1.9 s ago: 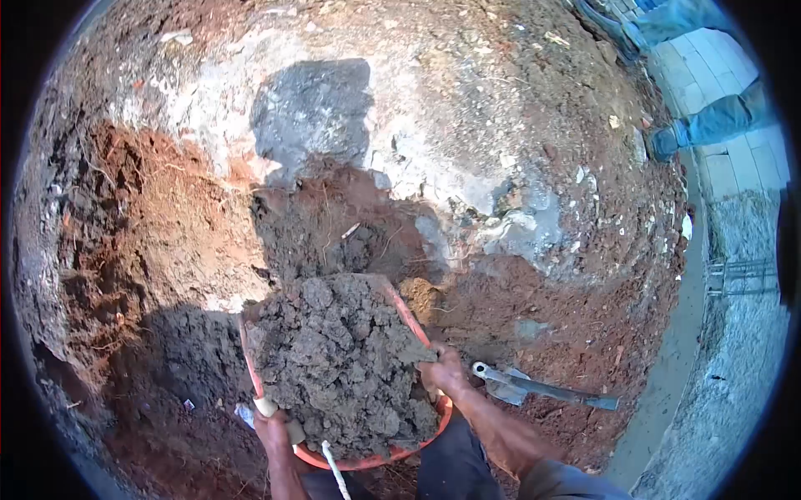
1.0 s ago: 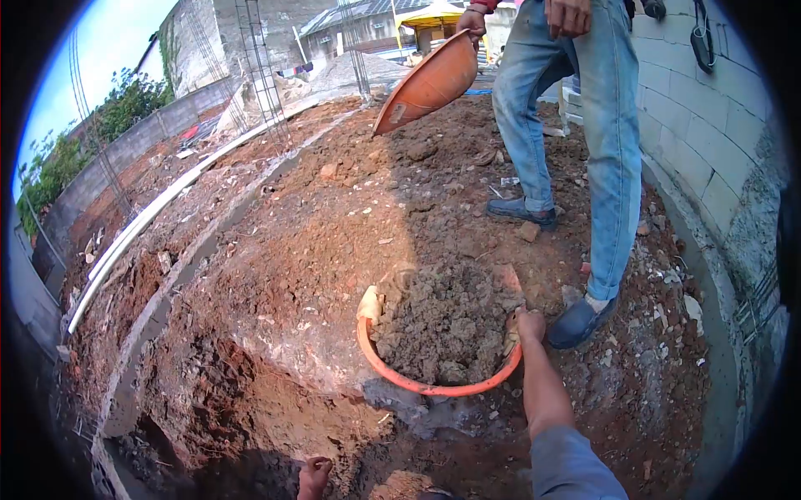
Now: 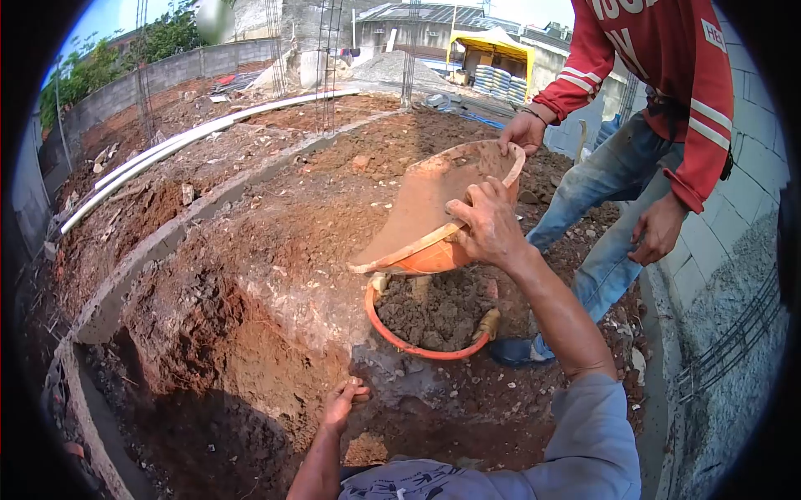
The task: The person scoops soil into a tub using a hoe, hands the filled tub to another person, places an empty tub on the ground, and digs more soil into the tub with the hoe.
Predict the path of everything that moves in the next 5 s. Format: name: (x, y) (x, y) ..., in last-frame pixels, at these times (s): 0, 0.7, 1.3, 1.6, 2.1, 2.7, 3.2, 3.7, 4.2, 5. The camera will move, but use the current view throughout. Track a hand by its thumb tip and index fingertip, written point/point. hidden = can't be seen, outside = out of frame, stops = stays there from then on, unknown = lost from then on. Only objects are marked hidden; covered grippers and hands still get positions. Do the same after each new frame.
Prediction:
orange plastic tub with slot handles: (436, 210) (358, 347) (239, 443) (255, 495) (243, 485) (238, 498) (238, 495) (236, 476) (237, 448) (253, 437)
left hand: (351, 383)/(357, 384) (303, 419)/(328, 415) (257, 491)/(261, 488) outside outside outside outside outside/(247, 499) (243, 486)/(248, 482) (245, 470)/(252, 468)
right hand: (460, 234)/(458, 213) (332, 414)/(323, 409) (387, 410)/(381, 403) (418, 407)/(415, 402) (384, 397)/(387, 398) (381, 404)/(385, 404) (335, 399)/(344, 401) (366, 397)/(376, 398) (399, 406)/(401, 411) (396, 387)/(399, 389)

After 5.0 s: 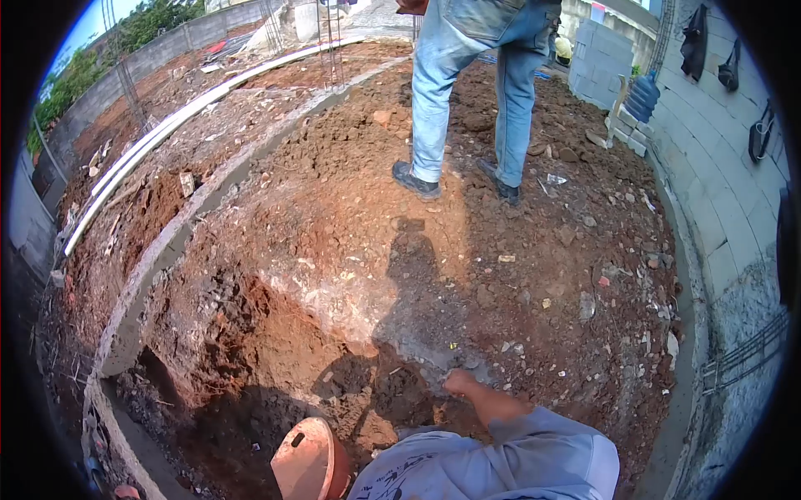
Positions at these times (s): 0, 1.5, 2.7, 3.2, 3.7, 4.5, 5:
orange plastic tub with slot handles: (310, 462) (277, 495) (242, 449) (234, 433) (249, 395) (275, 364) (275, 359)
left hand: (305, 489)/(310, 483) outside (220, 473)/(225, 472) (209, 458)/(216, 459) (216, 413)/(220, 415) (214, 352)/(217, 353) (219, 353)/(222, 356)
right hand: (452, 388)/(454, 389) (463, 394)/(462, 398) (421, 435)/(419, 436) (403, 428)/(403, 429) (425, 433)/(423, 436) (286, 483)/(288, 486) (280, 482)/(280, 483)

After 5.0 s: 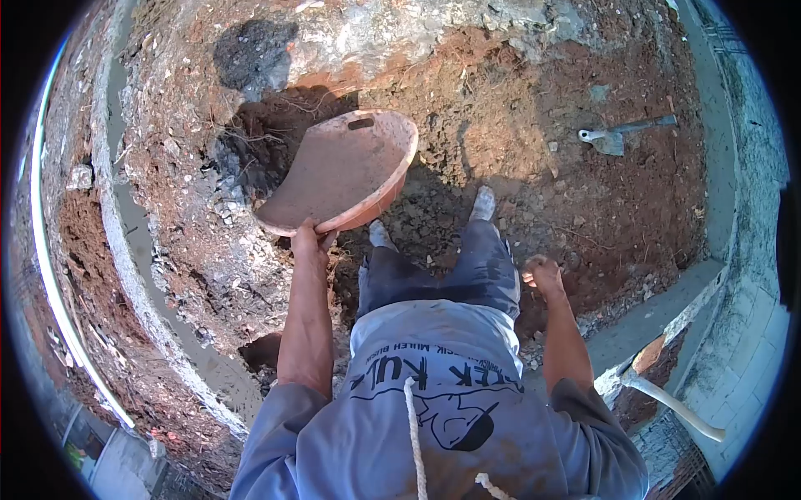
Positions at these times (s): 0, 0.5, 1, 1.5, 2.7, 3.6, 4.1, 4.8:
orange plastic tub with slot handles: (340, 174) (385, 186) (396, 199) stops
left hand: (314, 218)/(319, 218) (362, 227)/(361, 224) (349, 246)/(346, 239) (339, 239)/(336, 228) (360, 214)/(357, 215) (323, 219)/(324, 214) (353, 229)/(351, 231) (361, 233)/(357, 241)
right hand: (531, 261)/(528, 263) (560, 271)/(556, 272) (533, 268)/(530, 272) (523, 276)/(520, 279) (525, 312)/(523, 312) (512, 287)/(508, 286) (512, 264)/(509, 265) (423, 166)/(431, 158)

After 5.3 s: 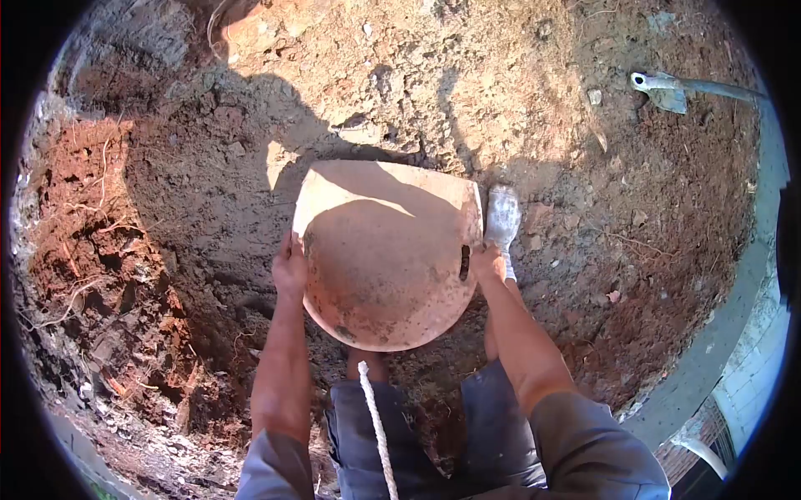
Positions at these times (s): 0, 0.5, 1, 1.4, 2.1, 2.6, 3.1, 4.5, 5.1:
orange plastic tub with slot handles: (387, 252) (382, 236) (375, 229) stops
short metal-handled hoe: (688, 86) (688, 86) (699, 96) (634, 156) (623, 135) (562, 165) (479, 263) (561, 173) (477, 264)
left hand: (295, 233)/(290, 225) (331, 216)/(332, 208) (528, 177)/(518, 174) (630, 225)/(608, 215) (595, 193)/(583, 185) (515, 235)/(495, 221) (365, 378)/(356, 361) (524, 262)/(501, 256) (376, 410)/(351, 394)
right hand: (477, 247)/(483, 243) (552, 173)/(554, 166) (732, 110)/(731, 95) (662, 179)/(661, 178) (663, 115)/(660, 120) (576, 140)/(574, 146) (488, 282)/(489, 281) (571, 153)/(569, 156) (470, 292)/(474, 292)

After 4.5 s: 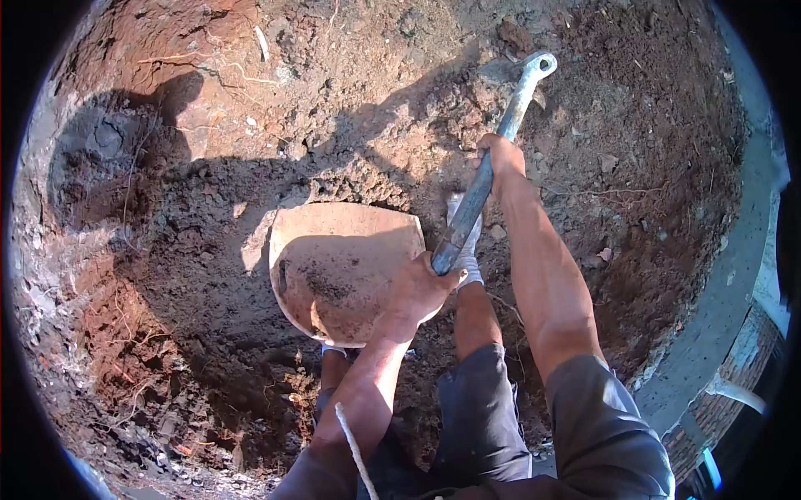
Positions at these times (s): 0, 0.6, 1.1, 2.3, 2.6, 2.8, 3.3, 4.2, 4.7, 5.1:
short metal-handled hoe: (496, 157) (414, 304) (580, 117) (393, 319) (679, 148) (613, 84) (447, 200) (476, 249) (449, 147) (428, 178)
left hand: (452, 279)/(433, 276) (356, 428)/(338, 419) (518, 208)/(499, 200) (342, 439)/(325, 421) (556, 270)/(537, 246) (540, 174)/(519, 162) (432, 331)/(410, 329) (381, 365)/(365, 347) (418, 248)/(394, 242) (385, 290)/(358, 284)
right hand: (478, 146)/(478, 150) (371, 338)/(380, 334) (580, 81)/(575, 80) (367, 323)/(376, 322) (676, 105)/(672, 108) (618, 46)/(615, 48) (433, 176)/(435, 181) (458, 238)/(464, 235) (482, 102)/(481, 103) (424, 151)/(425, 154)

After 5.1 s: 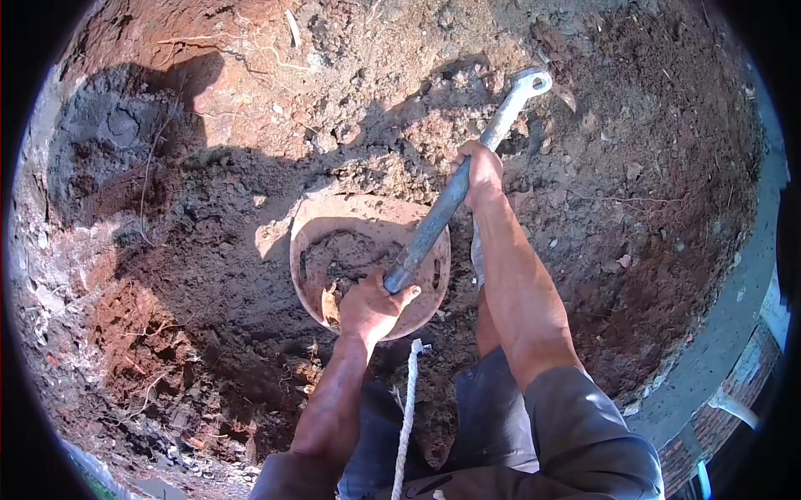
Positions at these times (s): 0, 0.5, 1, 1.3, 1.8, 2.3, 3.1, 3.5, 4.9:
short metal-handled hoe: (466, 179) (430, 314) (512, 309) (525, 313) (714, 233) (514, 166) (442, 294) (681, 104) (693, 121)
left hand: (417, 290)/(388, 283) (345, 392)/(331, 382) (381, 359)/(372, 348) (383, 354)/(375, 347) (528, 295)/(510, 272) (468, 272)/(441, 257) (358, 388)/(346, 376) (580, 173)/(561, 153) (577, 229)/(555, 201)
right hand: (460, 150)/(461, 153) (391, 318)/(399, 319) (463, 331)/(475, 316) (477, 336)/(491, 322) (713, 225)/(709, 219) (507, 137)/(506, 140) (416, 302)/(419, 299) (701, 61)/(700, 62) (700, 64)/(695, 64)

